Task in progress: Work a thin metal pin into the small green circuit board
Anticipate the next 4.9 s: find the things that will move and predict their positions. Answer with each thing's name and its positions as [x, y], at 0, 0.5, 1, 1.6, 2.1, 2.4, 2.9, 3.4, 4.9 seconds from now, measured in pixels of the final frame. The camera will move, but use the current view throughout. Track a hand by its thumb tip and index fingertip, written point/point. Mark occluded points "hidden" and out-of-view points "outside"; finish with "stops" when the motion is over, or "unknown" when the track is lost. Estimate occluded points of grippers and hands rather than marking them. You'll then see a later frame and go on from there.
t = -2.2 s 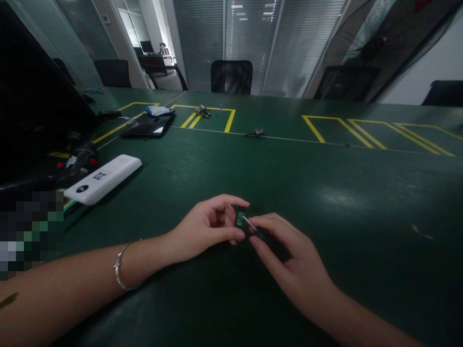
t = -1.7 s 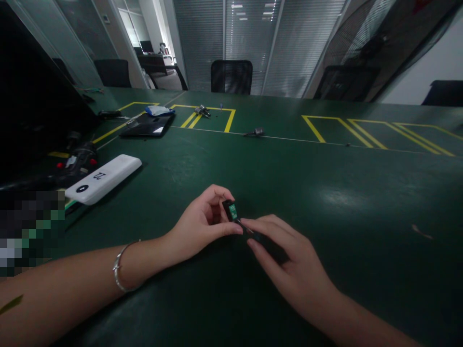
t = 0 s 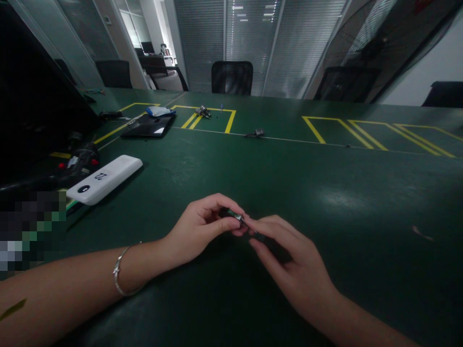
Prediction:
small green circuit board in black housing: [234, 215] [234, 214] [234, 229] [237, 240] [244, 237] [243, 237] [244, 229] [244, 233] [240, 229]
left hand: [241, 224]/[245, 215] [240, 218]/[242, 211] [243, 237]/[248, 235] [246, 249]/[249, 244] [252, 280]/[240, 231] [242, 253]/[242, 230] [244, 248]/[251, 220] [248, 255]/[251, 225] [242, 243]/[256, 227]
right hand: [256, 241]/[240, 223] [256, 240]/[241, 223] [258, 236]/[246, 218] [257, 238]/[246, 225] [261, 242]/[248, 225] [257, 242]/[246, 225] [256, 239]/[252, 221] [255, 241]/[248, 223] [260, 240]/[249, 231]

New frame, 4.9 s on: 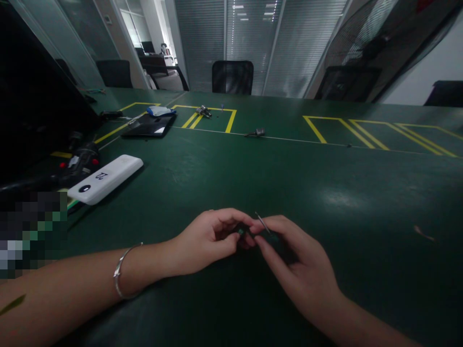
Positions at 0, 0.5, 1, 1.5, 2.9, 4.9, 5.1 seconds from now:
small green circuit board in black housing: [242, 230] [234, 218] [195, 225] [139, 249] [130, 249] [197, 209] [194, 208]
small screwdriver with thin metal shaft: [271, 235] [266, 221] [247, 234] [190, 267] [172, 274] [223, 225] [221, 219]
left hand: [245, 244]/[259, 228] [237, 231]/[253, 213] [197, 239]/[221, 215] [138, 272]/[167, 242] [131, 271]/[156, 250] [203, 214]/[209, 208] [198, 217]/[204, 209]
right hand: [264, 241]/[252, 232] [258, 229]/[249, 217] [241, 245]/[235, 215] [190, 293]/[171, 262] [179, 295]/[154, 271] [235, 235]/[218, 221] [226, 231]/[215, 219]

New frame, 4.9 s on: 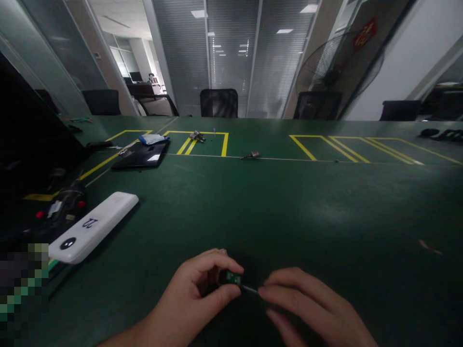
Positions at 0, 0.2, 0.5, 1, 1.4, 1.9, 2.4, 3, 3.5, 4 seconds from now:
small green circuit board in black housing: [231, 278] [227, 276] [225, 277] [234, 259] [231, 283] [235, 304] [228, 299] [228, 296] [223, 290] [226, 296]
small screwdriver with thin metal shaft: [265, 296] [262, 289] [261, 291] [266, 268] [264, 295] [265, 317] [258, 320] [259, 324] [262, 316] [261, 315]
left hand: [240, 285]/[243, 273] [235, 289]/[238, 274] [231, 289]/[236, 272] [239, 268]/[244, 256] [238, 294]/[242, 277] [234, 305]/[243, 294] [231, 307]/[239, 291] [231, 306]/[236, 289] [230, 302]/[224, 275] [229, 309]/[238, 284]
right hand: [280, 307]/[260, 294] [270, 305]/[256, 291] [264, 302]/[250, 289] [270, 275]/[257, 267] [269, 303]/[254, 293] [272, 329]/[252, 309] [264, 330]/[245, 313] [264, 333]/[244, 321] [266, 325]/[247, 308] [268, 329]/[250, 309]

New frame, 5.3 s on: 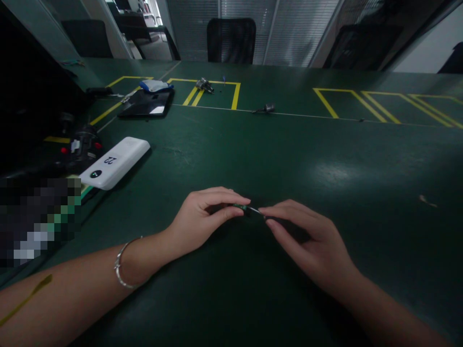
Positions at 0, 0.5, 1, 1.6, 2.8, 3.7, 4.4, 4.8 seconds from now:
small green circuit board in black housing: [242, 207] [242, 207] [244, 230] [249, 229] [249, 227] [248, 224] [249, 212] [239, 206]
small screwdriver with thin metal shaft: [266, 216] [266, 216] [273, 212] [267, 222] [273, 238] [267, 232] [274, 228] [274, 218]
left hand: [240, 213]/[252, 203] [241, 212]/[250, 202] [248, 232]/[258, 235] [264, 270]/[245, 225] [252, 249]/[260, 213] [253, 244]/[260, 213] [244, 214]/[261, 201] [239, 207]/[252, 197]
right hand: [271, 224]/[256, 214] [272, 224]/[258, 214] [275, 217]/[263, 210] [266, 234]/[256, 220] [264, 239]/[265, 205] [259, 236]/[253, 217] [261, 237]/[258, 226] [269, 228]/[261, 214]

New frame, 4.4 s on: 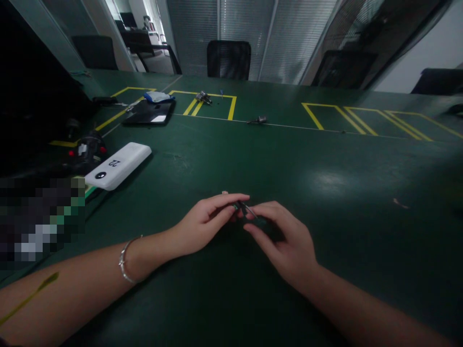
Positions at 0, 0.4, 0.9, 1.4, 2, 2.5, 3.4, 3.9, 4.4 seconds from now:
small green circuit board in black housing: [239, 207] [231, 202] [233, 200] [231, 202] [233, 202] [241, 207] [231, 201] [234, 204] [237, 206]
small screwdriver with thin metal shaft: [259, 219] [259, 211] [251, 211] [253, 212] [254, 212] [253, 219] [255, 212] stops
left hand: [235, 209]/[250, 198] [231, 203]/[242, 195] [230, 197]/[239, 196] [234, 206]/[242, 200] [236, 206]/[243, 200] [238, 208]/[246, 202] [235, 207]/[236, 196] [236, 209]/[238, 200] [237, 208]/[239, 200]
right hand: [248, 228]/[245, 216] [256, 220]/[248, 208] [255, 218]/[242, 208] [256, 218]/[242, 207] [254, 218]/[242, 209] [252, 224]/[239, 216] [256, 219]/[244, 208] stops

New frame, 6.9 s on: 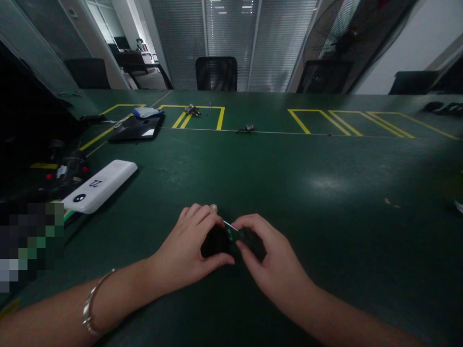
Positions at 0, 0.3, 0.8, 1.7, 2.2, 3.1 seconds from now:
small screwdriver with thin metal shaft: [242, 234] [241, 233] [241, 235] [240, 237] [247, 237] [244, 245]
left hand: [235, 263]/[225, 231] [232, 262]/[236, 234] [233, 261]/[235, 234] [231, 260]/[234, 229] [228, 249]/[231, 221] [232, 256]/[237, 226]
right hand: [245, 245]/[232, 233] [243, 243]/[233, 231] [243, 242]/[235, 236] [241, 247]/[235, 239] [240, 243]/[242, 240] [234, 249]/[235, 247]

